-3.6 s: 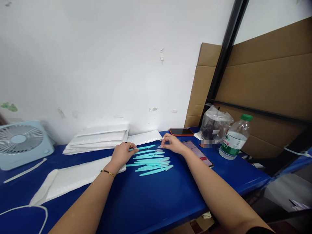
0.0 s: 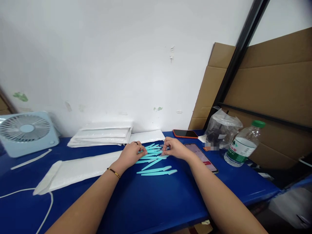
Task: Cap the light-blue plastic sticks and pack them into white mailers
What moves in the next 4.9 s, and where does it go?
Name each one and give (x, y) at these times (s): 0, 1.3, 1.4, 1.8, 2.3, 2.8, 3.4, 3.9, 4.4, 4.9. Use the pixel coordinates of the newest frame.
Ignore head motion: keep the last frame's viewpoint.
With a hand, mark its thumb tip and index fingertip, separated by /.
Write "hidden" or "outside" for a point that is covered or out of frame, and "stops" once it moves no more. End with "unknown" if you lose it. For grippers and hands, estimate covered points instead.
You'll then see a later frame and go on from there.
light-blue plastic stick: (156, 174) (156, 174) (156, 174) (156, 174) (156, 174) (154, 164) (148, 159) (148, 159) (148, 159) hidden
light-blue plastic stick: (154, 170) (154, 170) (154, 170) (154, 170) (158, 169) (153, 158) hidden hidden hidden hidden
light-blue plastic stick: (152, 164) (152, 164) (152, 164) (156, 161) (154, 157) hidden hidden hidden hidden hidden
light-blue plastic stick: hidden hidden hidden hidden hidden hidden (148, 144) (149, 147) (150, 147) (153, 155)
small clear plastic cap: hidden hidden hidden hidden hidden hidden (166, 149) (162, 145) (162, 145) (160, 153)
left hand: (148, 152)/(146, 152) (146, 156)/(143, 157) (145, 153)/(142, 153) (151, 163)/(148, 164) (154, 171)/(150, 168) (151, 166)/(149, 161) (144, 148)/(143, 150) (144, 148)/(144, 152) (145, 148)/(145, 152) (151, 158)/(148, 163)
right hand: (162, 155)/(164, 152) (159, 157)/(160, 156) (162, 152)/(163, 151) (168, 162)/(169, 160) (170, 169)/(170, 165) (168, 163)/(168, 159) (166, 151)/(169, 149) (165, 145)/(163, 143) (163, 141)/(164, 144) (160, 150)/(159, 152)

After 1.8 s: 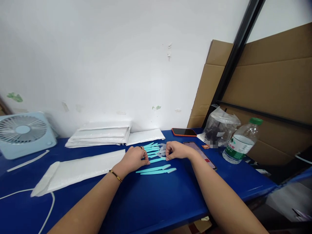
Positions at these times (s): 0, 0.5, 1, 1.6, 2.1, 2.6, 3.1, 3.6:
light-blue plastic stick: (156, 172) (156, 172) (153, 163) (147, 158) (147, 158) (147, 158) hidden hidden
light-blue plastic stick: (154, 169) (157, 168) (152, 157) hidden hidden hidden hidden hidden
light-blue plastic stick: hidden hidden hidden (146, 143) (147, 146) (147, 147) (151, 154) (148, 168)
small clear plastic cap: hidden hidden hidden (165, 148) (159, 144) (160, 145) (158, 152) (158, 167)
left hand: (151, 162)/(147, 163) (154, 170)/(149, 167) (150, 165)/(148, 160) (143, 147)/(142, 149) (143, 147)/(143, 151) (144, 148)/(144, 152) (150, 157)/(147, 162) (144, 157)/(143, 160)
right hand: (167, 161)/(168, 159) (169, 168)/(169, 164) (167, 161)/(167, 158) (165, 150)/(168, 148) (163, 143)/(162, 142) (162, 139)/(163, 142) (158, 149)/(158, 151) (167, 156)/(164, 157)

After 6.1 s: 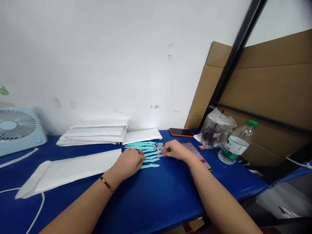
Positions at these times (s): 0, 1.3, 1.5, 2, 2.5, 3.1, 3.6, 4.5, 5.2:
right hand: (165, 155)/(164, 156) (161, 154)/(160, 154) (162, 151)/(160, 152) (166, 152)/(165, 151) (164, 150)/(162, 150) (162, 154)/(164, 153) (158, 156)/(161, 155) (167, 154)/(168, 153) (165, 158)/(166, 157)

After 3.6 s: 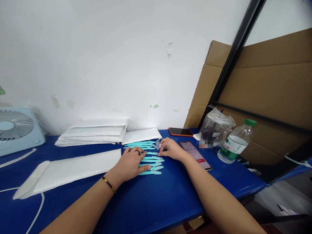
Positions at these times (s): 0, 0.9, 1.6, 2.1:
right hand: (158, 156)/(160, 154) (167, 154)/(167, 152) (164, 158)/(165, 156) (162, 158)/(163, 157)

